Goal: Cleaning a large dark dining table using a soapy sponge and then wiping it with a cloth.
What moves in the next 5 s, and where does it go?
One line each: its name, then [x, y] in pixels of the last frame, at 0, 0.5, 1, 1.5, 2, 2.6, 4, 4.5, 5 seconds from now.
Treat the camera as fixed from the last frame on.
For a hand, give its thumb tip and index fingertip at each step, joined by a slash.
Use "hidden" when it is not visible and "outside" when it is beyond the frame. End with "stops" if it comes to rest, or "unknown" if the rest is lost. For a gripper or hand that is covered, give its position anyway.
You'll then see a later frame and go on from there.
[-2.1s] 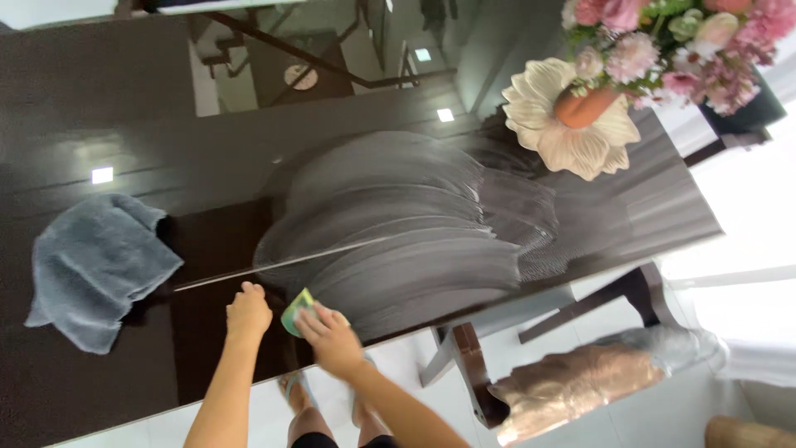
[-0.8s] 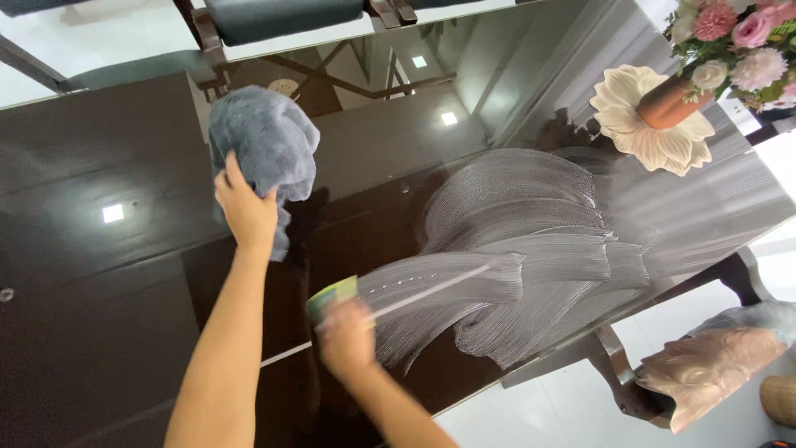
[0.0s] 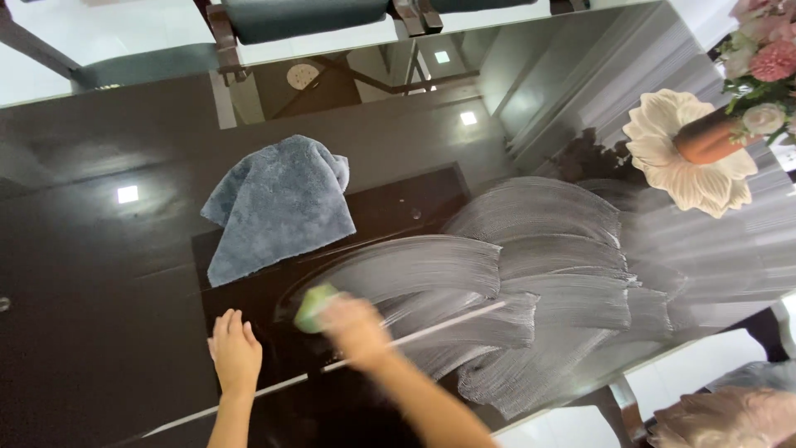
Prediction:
yellow-green sponge: [316, 309] [340, 249] [457, 239] [412, 307] [213, 396] [183, 435] [364, 424] outside [363, 365]
left hand: [247, 324]/[237, 313] [246, 327]/[239, 314] [241, 334]/[241, 312] [193, 374]/[191, 360] [169, 403]/[169, 380] [167, 399]/[168, 375] [196, 431]/[194, 406] [193, 439]/[189, 405] outside/[114, 440]
right hand: [337, 329]/[319, 318] [344, 284]/[340, 252] [434, 259]/[454, 238] [416, 334]/[403, 316] [236, 424]/[214, 406] outside/[179, 447] [376, 447]/[365, 436] outside [346, 390]/[360, 368]

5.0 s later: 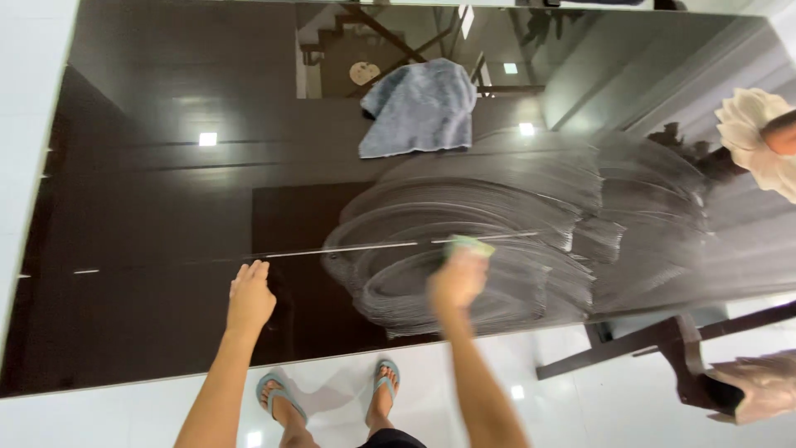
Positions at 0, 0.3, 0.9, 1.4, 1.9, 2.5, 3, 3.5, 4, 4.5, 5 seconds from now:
yellow-green sponge: [469, 250] [309, 305] [217, 302] [312, 231] [421, 222] [432, 209] [264, 218] [211, 141] [360, 207] [127, 222] [94, 171]
left hand: [259, 288]/[262, 263] [241, 278]/[239, 260] [191, 280]/[193, 261] [190, 261]/[193, 242] [202, 242]/[207, 223] [205, 230]/[210, 210] [201, 225]/[205, 209] [164, 227]/[167, 213] [98, 240]/[101, 226] [63, 250]/[68, 235] [58, 246]/[65, 232]
right hand: [452, 266]/[463, 254] [326, 335]/[310, 308] [236, 334]/[220, 308] [302, 248]/[312, 232] [409, 237]/[417, 216] [420, 225]/[428, 204] [277, 245]/[262, 227] [203, 158]/[201, 145] [339, 223]/[350, 206] [136, 237]/[134, 223] [111, 200]/[104, 191]

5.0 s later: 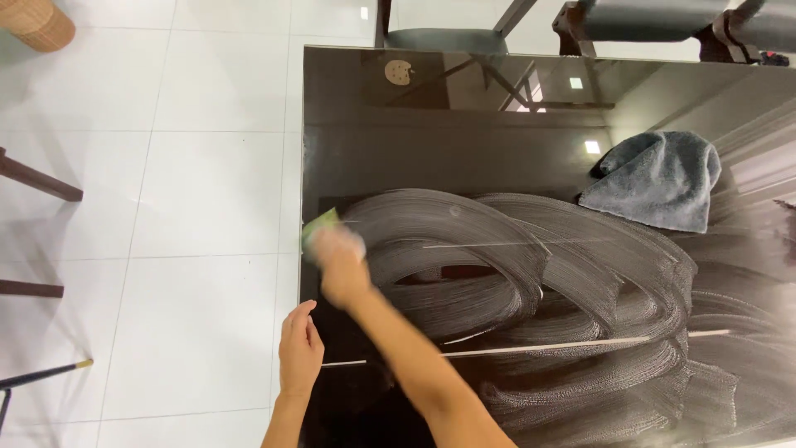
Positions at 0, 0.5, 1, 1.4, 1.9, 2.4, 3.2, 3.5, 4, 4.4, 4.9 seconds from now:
yellow-green sponge: [323, 233] [390, 182] [512, 298] [360, 380] [359, 350] [537, 334] [480, 380] [541, 407] [433, 399] [568, 378] [333, 395]
left hand: [310, 319]/[314, 303] [299, 329]/[303, 309] [290, 340]/[297, 322] [319, 358]/[327, 341] [341, 369]/[347, 351] [345, 370]/[350, 355] [427, 394]/[436, 381] [463, 390]/[474, 378] [420, 382]/[430, 368] [349, 391]/[357, 375] [262, 401]/[274, 385]
right hand: [339, 264]/[330, 254] [386, 202]/[379, 197] [497, 320]/[501, 297] [378, 409]/[370, 385] [355, 390]/[356, 373] [512, 349]/[524, 338] [474, 423]/[471, 389] [551, 434]/[541, 413] [428, 443]/[424, 408] [542, 398]/[545, 371] [336, 435]/[343, 396]

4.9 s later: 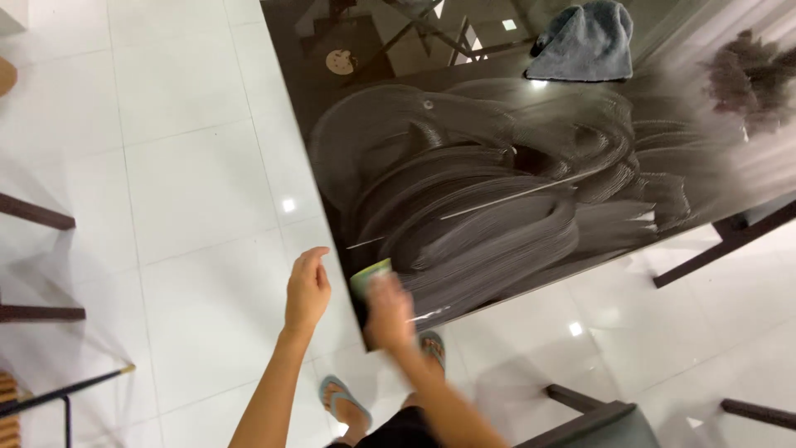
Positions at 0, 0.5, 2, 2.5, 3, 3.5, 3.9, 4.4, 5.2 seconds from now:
yellow-green sponge: [372, 279] [388, 245] [417, 117] [417, 65] [407, 40] [417, 124] [419, 125] [420, 129] outside
left hand: [319, 265]/[325, 249] [298, 215]/[307, 200] outside outside outside outside outside outside outside
right hand: [383, 309]/[380, 277] [378, 262]/[391, 242] [404, 114]/[418, 115] [399, 70]/[421, 59] [382, 43]/[401, 36] [404, 118]/[422, 125] [407, 120]/[424, 128] [410, 123]/[428, 133] outside

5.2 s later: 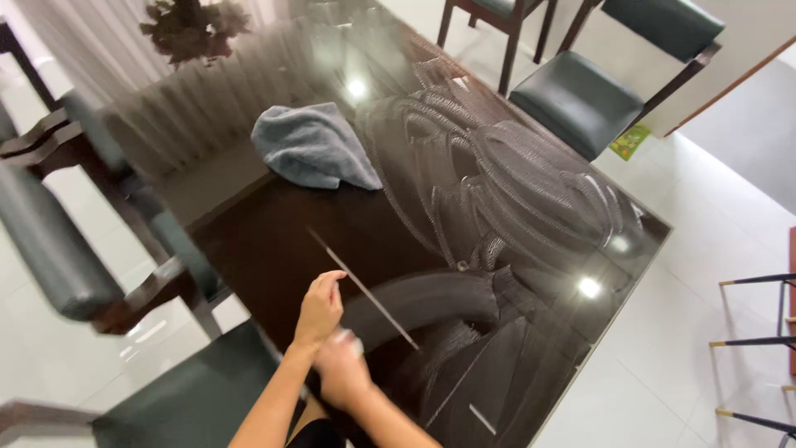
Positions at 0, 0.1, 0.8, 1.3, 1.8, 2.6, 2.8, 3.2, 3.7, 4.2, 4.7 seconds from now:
yellow-green sponge: [338, 343] [319, 331] [327, 216] [248, 173] [341, 107] [197, 46] [183, 30] [218, 17] [259, 2] [400, 169] [487, 309]
gray microfiber cloth: [313, 148] [313, 148] [320, 156] [287, 131] [196, 125] [201, 156] [190, 135] [132, 111] [164, 113] [300, 143] [383, 220]
left hand: [336, 282]/[343, 271] [330, 264]/[337, 254] [330, 181]/[325, 146] [244, 89]/[237, 89] [144, 59]/[148, 68] [196, 139]/[176, 102] [156, 98]/[140, 80] [81, 75]/[75, 69] [119, 74]/[122, 73] [271, 103]/[280, 97] [382, 183]/[388, 176]
right hand: [337, 361]/[324, 341] [345, 351]/[326, 332] [345, 268]/[336, 243] [271, 232]/[265, 215] [353, 167]/[358, 154] [239, 127]/[234, 104] [242, 111]/[228, 96] [126, 67]/[135, 60] [309, 75]/[312, 66] [399, 216]/[407, 209] [468, 336]/[479, 319]

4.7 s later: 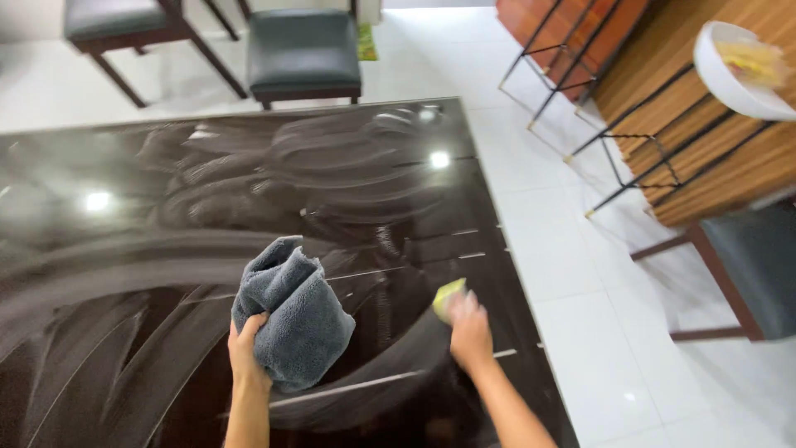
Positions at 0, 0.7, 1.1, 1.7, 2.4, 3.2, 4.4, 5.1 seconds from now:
yellow-green sponge: [451, 300] [511, 311] [541, 317] [757, 105] [751, 70] outside hidden hidden
gray microfiber cloth: [292, 316] [467, 274] [535, 251] [623, 131] [701, 57] [612, 48] [437, 136] [409, 155]
left hand: [264, 307]/[257, 289] [442, 260]/[434, 255] [503, 242]/[506, 232] [598, 102]/[605, 113] [708, 35]/[695, 43] [607, 44]/[593, 40] [385, 195]/[376, 195] [438, 161]/[398, 183]
right hand: [450, 318]/[443, 299] [488, 334]/[477, 331] [505, 327]/[495, 321] [714, 126]/[685, 120] [725, 92]/[729, 89] [627, 37]/[618, 30] [402, 62]/[394, 61] [366, 141]/[366, 108]

